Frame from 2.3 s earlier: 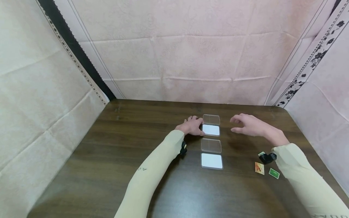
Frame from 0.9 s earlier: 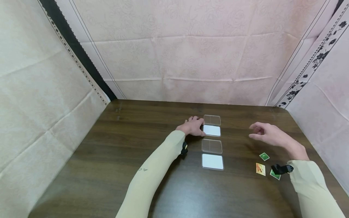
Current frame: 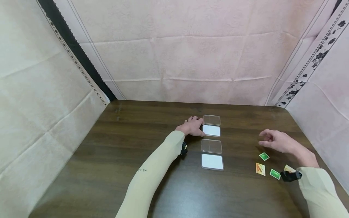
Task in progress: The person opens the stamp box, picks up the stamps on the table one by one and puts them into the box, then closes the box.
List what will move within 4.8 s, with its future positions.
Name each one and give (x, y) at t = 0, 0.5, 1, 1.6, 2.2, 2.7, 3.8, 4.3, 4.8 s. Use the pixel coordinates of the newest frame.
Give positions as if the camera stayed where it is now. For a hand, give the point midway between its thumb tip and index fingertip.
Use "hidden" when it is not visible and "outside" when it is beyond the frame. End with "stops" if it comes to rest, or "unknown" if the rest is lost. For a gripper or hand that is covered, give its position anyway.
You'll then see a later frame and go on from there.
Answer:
green postage stamp: (264, 157) (264, 157) (264, 157) (264, 158) (265, 158) (265, 158) (264, 152) (262, 150) (257, 145)
right hand: (258, 140) (259, 147) (262, 157) (264, 159) (264, 159) (265, 159) (262, 152) (261, 150) (258, 145)

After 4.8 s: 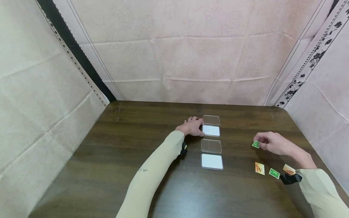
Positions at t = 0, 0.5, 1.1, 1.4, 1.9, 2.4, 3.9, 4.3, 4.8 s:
green postage stamp: (256, 145) (252, 142) (245, 140) (241, 137) (235, 135) (230, 133) (215, 129) (212, 129) (208, 129)
right hand: (256, 145) (251, 141) (245, 139) (241, 137) (235, 134) (230, 133) (215, 129) (212, 129) (209, 129)

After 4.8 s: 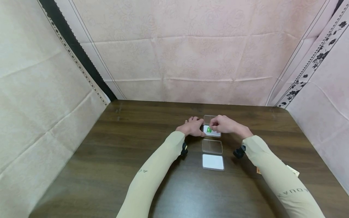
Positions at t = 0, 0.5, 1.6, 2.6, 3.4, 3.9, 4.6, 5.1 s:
right hand: (210, 129) (209, 128) (207, 128) (208, 127) (213, 128) (217, 131) (223, 135) (228, 138)

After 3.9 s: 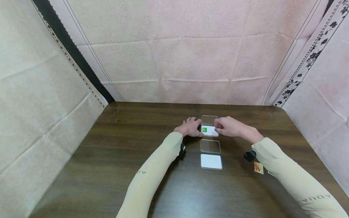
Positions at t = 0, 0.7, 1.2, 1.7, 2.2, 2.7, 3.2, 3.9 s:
right hand: (215, 130) (221, 135) (226, 137) (231, 141) (236, 142) (246, 143) (252, 146) (259, 155)

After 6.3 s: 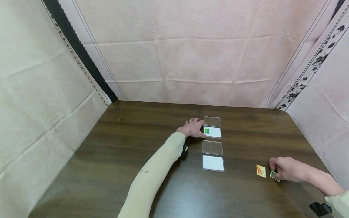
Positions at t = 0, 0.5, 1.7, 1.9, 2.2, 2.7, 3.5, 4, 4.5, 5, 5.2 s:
green postage stamp: (275, 176) (275, 177) (274, 168) (272, 166) (271, 162) (265, 156) (257, 148) (249, 143) (244, 138) (239, 136) (236, 135)
right hand: (272, 174) (272, 175) (274, 166) (274, 164) (272, 161) (264, 155) (257, 146) (249, 142) (243, 137) (238, 135) (235, 134)

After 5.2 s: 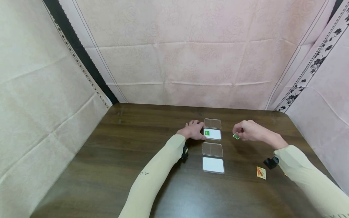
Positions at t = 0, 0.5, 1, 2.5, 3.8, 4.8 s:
green postage stamp: (236, 136) (230, 135) (225, 134) (216, 134) stops
right hand: (235, 135) (228, 134) (222, 133) (214, 132) (216, 131) (227, 135)

